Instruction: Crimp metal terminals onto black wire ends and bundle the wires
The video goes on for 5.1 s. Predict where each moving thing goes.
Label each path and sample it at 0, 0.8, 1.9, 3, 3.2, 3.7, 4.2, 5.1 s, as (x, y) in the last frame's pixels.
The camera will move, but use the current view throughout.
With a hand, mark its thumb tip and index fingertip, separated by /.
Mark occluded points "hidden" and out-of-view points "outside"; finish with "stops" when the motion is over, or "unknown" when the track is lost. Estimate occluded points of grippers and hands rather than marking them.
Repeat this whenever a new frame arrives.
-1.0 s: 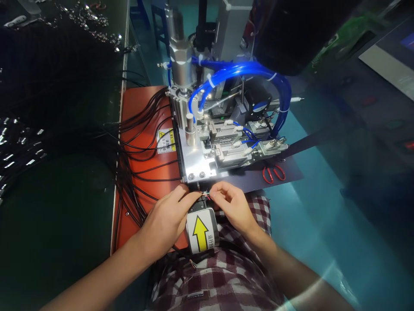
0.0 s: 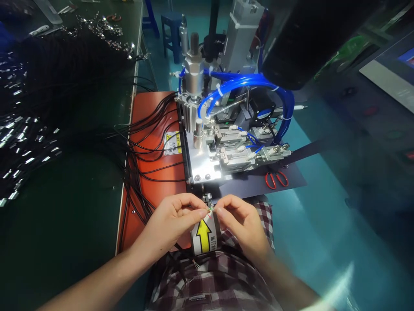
right hand: (214, 209)/(216, 216) (212, 209)/(213, 213) (208, 211)/(212, 215) (208, 210)/(211, 213) (208, 210)/(211, 214) (208, 209)/(210, 214) (207, 210)/(210, 214) (208, 209)/(208, 210)

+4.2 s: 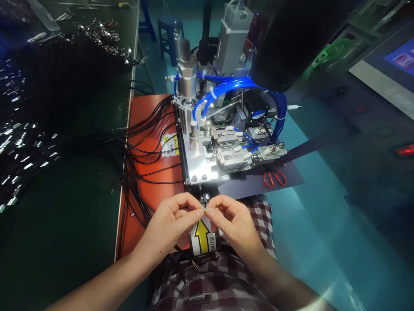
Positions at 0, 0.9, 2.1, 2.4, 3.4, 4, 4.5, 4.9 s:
black cable with stripped end: (204, 210) (204, 209) (207, 197) stops
left hand: (207, 207)/(201, 215) (208, 207)/(201, 216) (193, 204)/(206, 199) stops
right hand: (205, 210)/(208, 214) (206, 210)/(206, 211) (210, 193)/(214, 200) stops

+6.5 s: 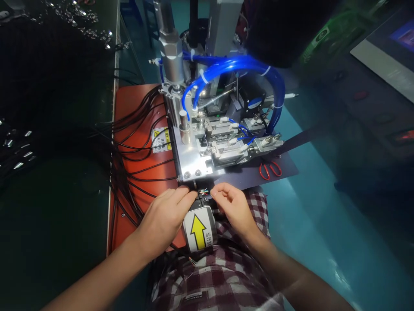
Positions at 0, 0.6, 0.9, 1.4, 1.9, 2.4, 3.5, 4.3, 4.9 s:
black cable with stripped end: (200, 194) (200, 196) (200, 195) (199, 194) (203, 193) (191, 196) (161, 185) (161, 185) hidden
black cable with stripped end: hidden hidden hidden hidden hidden hidden (142, 228) (133, 219) (202, 225)
left hand: (186, 201)/(196, 196) (184, 203)/(197, 196) (182, 205)/(197, 195) (181, 205)/(197, 198) (186, 207)/(202, 196) (169, 213)/(188, 199) (140, 206)/(159, 206) (129, 209)/(130, 220) (190, 229)/(190, 239)
right hand: (209, 191)/(211, 195) (207, 190)/(209, 196) (204, 186)/(208, 194) (204, 186)/(208, 195) (205, 184)/(207, 194) (204, 185)/(205, 195) (230, 188)/(227, 196) (234, 189)/(229, 199) (222, 201)/(218, 212)

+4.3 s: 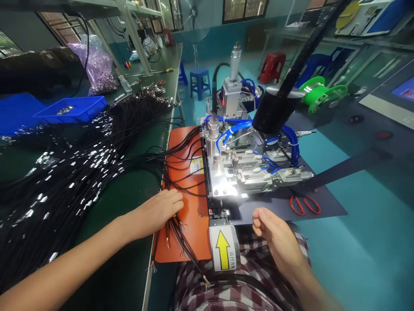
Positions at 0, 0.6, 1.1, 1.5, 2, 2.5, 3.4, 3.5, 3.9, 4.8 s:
black cable with stripped end: (178, 218) (229, 232) (233, 233) (233, 231) (233, 220) (233, 219) (232, 231) (230, 229) (232, 228) (226, 216)
left hand: (176, 209)/(176, 218) (219, 232)/(219, 241) (223, 235)/(231, 239) (232, 237)/(235, 245) (231, 222)/(232, 231) (227, 218)/(228, 231) (231, 229)/(225, 243) (231, 229)/(227, 241) (233, 226)/(234, 236) (225, 214)/(227, 222)
right hand: (258, 209)/(254, 219) (246, 215)/(242, 226) (238, 228)/(240, 237) (238, 225)/(240, 234) (236, 215)/(237, 225) (240, 211)/(240, 220) (232, 223)/(237, 230) (231, 222)/(235, 229) (237, 217)/(231, 216) (230, 216)/(232, 220)

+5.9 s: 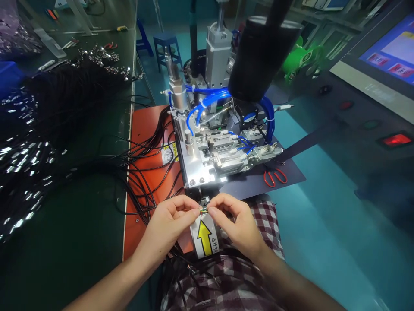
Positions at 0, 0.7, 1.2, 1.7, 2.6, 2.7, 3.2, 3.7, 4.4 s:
black cable with stripped end: (204, 211) (204, 211) (206, 214) (205, 210) (203, 211) (203, 210) (206, 212) (206, 205) (208, 199)
left hand: (203, 209)/(201, 212) (202, 212)/(203, 212) (207, 214)/(206, 214) (204, 209)/(203, 212) (205, 208)/(203, 213) (205, 208)/(203, 213) (207, 213)/(207, 213) (198, 208)/(204, 207) (198, 207)/(207, 200)
right hand: (209, 209)/(209, 213) (207, 211)/(209, 215) (214, 214)/(214, 218) (211, 207)/(210, 208) (207, 208)/(207, 213) (208, 208)/(208, 214) (210, 207)/(211, 216) (213, 200)/(216, 207) (213, 195)/(215, 201)

